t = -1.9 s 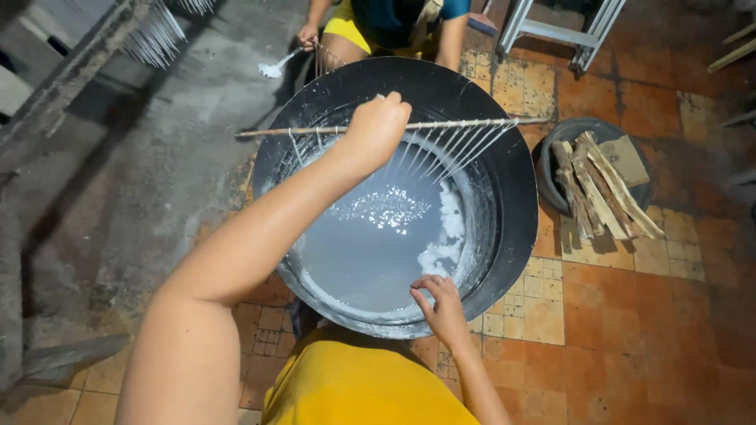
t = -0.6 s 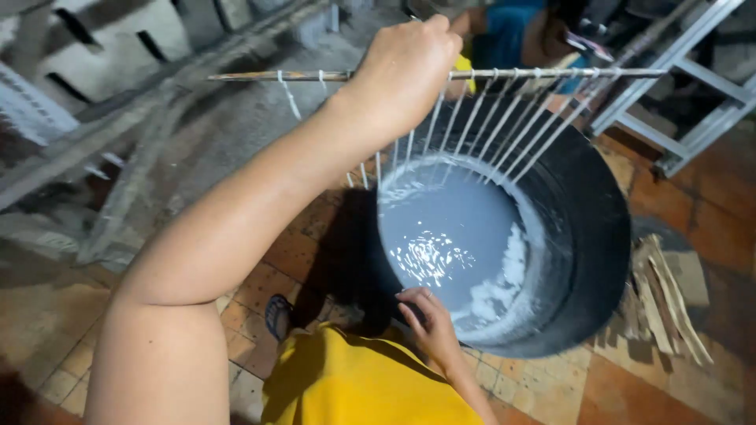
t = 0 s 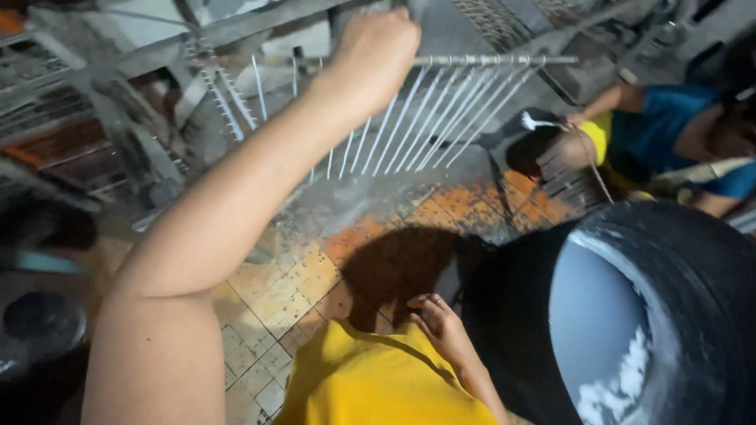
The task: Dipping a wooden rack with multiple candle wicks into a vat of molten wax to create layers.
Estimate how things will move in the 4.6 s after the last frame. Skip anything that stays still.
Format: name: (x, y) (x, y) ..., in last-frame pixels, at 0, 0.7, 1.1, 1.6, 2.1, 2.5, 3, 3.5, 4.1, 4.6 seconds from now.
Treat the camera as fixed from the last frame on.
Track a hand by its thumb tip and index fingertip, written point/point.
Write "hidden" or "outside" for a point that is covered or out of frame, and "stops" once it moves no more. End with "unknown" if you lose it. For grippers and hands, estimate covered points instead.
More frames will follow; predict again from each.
wooden rod with wax-coated wicks: (390, 61) outside outside (272, 68) (259, 75) (262, 93) (261, 93) (261, 93) hidden hidden
left hand: (386, 50)/(395, 49) outside outside (271, 62)/(268, 67) (268, 73)/(262, 81) (266, 95)/(262, 98) (277, 44)/(273, 51) (406, 38)/(402, 40) (479, 21)/(468, 27) (474, 24)/(467, 33)
right hand: (413, 316)/(409, 307) (402, 181)/(395, 171) (370, 114)/(363, 110) (341, 123)/(339, 123) (336, 124)/(330, 122) (329, 125)/(324, 121) (373, 138)/(377, 133) (446, 56)/(448, 71) (491, 39)/(501, 22) (491, 32)/(509, 14)

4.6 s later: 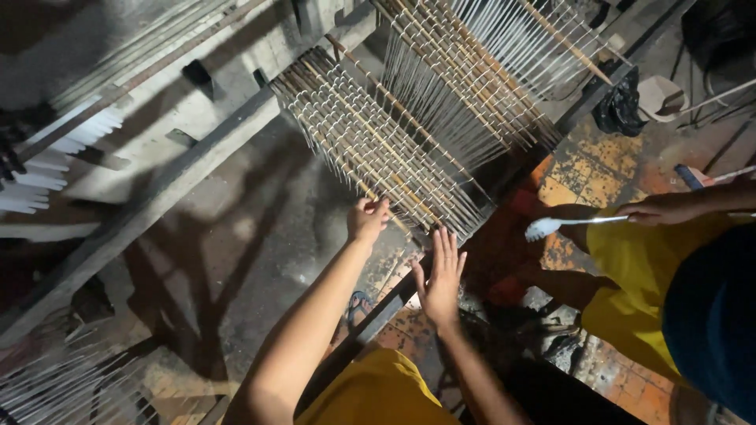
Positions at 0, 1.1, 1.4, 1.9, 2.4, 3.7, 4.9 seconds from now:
wooden rod with thin white wicks: (354, 177) outside outside outside outside outside outside
left hand: (388, 202)/(380, 204) outside outside outside outside outside outside
right hand: (412, 263)/(435, 231) outside outside outside outside outside outside

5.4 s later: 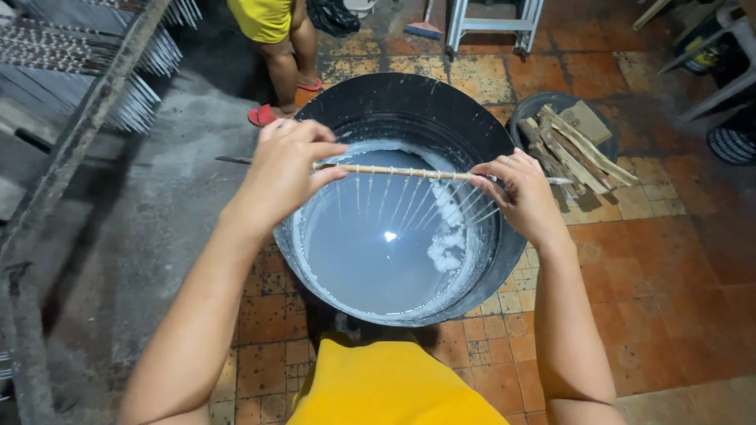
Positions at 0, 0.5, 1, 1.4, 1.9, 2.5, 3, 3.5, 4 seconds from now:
wooden rod with thin white wicks: (392, 171) (400, 176) (406, 175) (395, 155) (371, 199) (371, 234) (372, 231) (369, 181) (391, 154)
left hand: (344, 174)/(344, 156) (397, 184)/(389, 182) (409, 179)/(402, 181) (399, 157)/(391, 157) (366, 200)/(368, 201) (366, 237)/(373, 232) (363, 237)/(370, 231) (357, 187)/(366, 185) (392, 155)/(387, 155)
right hand: (472, 182)/(472, 176) (494, 176)/(488, 167) (513, 177)/(510, 166) (514, 176)/(531, 146) (431, 266)/(429, 253) (430, 257)/(432, 245) (435, 260)/(434, 251) (436, 265)/(434, 255) (502, 156)/(505, 133)

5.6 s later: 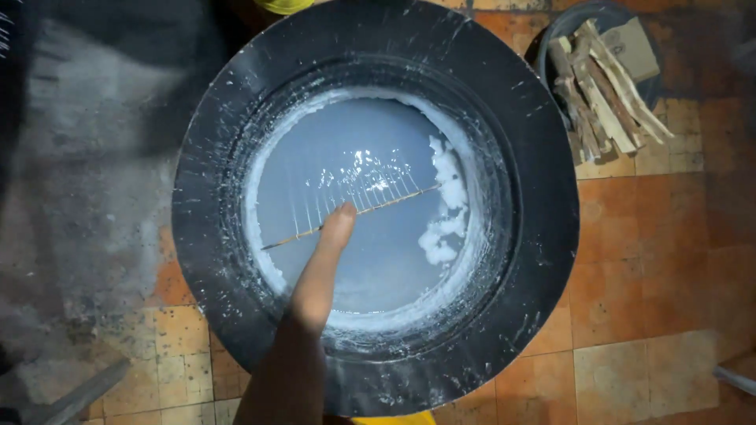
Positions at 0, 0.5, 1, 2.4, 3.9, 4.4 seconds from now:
wooden rod with thin white wicks: (351, 215) (353, 218) (346, 198) outside (382, 382) (353, 212)
left hand: (346, 216)/(348, 216) (346, 216)/(347, 218) (339, 192)/(340, 196) outside (412, 386)/(383, 376) (348, 213)/(348, 218)

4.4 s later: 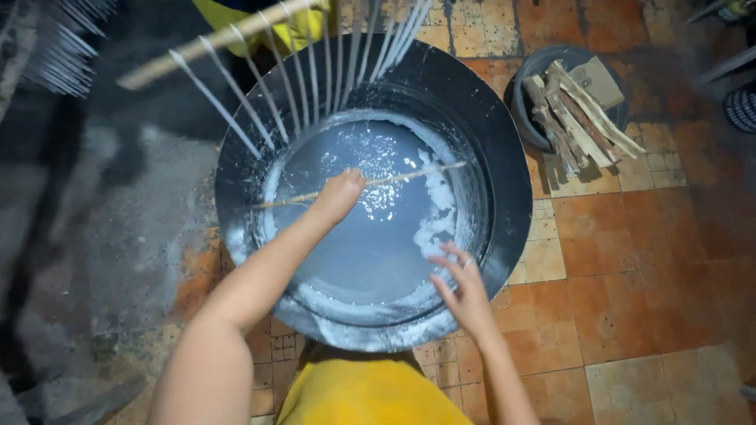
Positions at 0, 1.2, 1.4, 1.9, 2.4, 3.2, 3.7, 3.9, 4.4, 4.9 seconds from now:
wooden rod with thin white wicks: (360, 185) (349, 216) (349, 190) (349, 192) (349, 242) (345, 232) (346, 173) (351, 185) (354, 215) (350, 205)
left hand: (356, 186)/(356, 190) (347, 216)/(354, 215) (339, 195)/(347, 194) (358, 193)/(352, 194) (373, 239)/(366, 244) (370, 230)/(364, 237) (355, 173)/(353, 171) (352, 182)/(353, 184) (349, 218)/(356, 216) (344, 210)/(352, 208)
right hand: (431, 276)/(427, 260) (397, 293)/(391, 281) (397, 302)/(390, 287) (484, 218)/(486, 195) (493, 249)/(489, 228) (507, 253)/(509, 222) (459, 243)/(459, 222) (431, 262)/(430, 242) (404, 284)/(401, 269) (403, 285)/(397, 272)

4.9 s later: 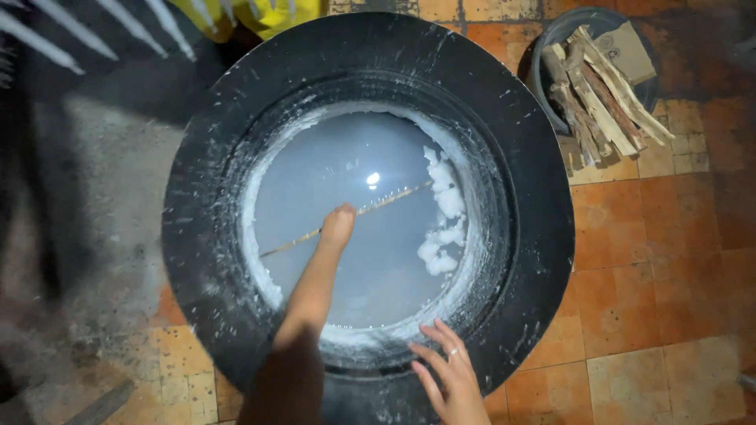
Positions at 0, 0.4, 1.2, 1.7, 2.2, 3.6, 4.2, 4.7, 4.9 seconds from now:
wooden rod with thin white wicks: (347, 216) (341, 197) outside outside (387, 377) (351, 231) (360, 227) (375, 390) (380, 415)
left hand: (341, 222)/(350, 219) (349, 196)/(347, 195) outside outside (396, 359)/(385, 349) (342, 233)/(350, 231) (361, 229)/(355, 225) (431, 402)/(393, 367) (424, 424)/(397, 413)
right hand: (416, 366)/(409, 347) (466, 361)/(460, 337) outside outside outside/(570, 402) (433, 383)/(424, 368) (478, 363)/(491, 319) (542, 394)/(536, 376) outside/(556, 407)

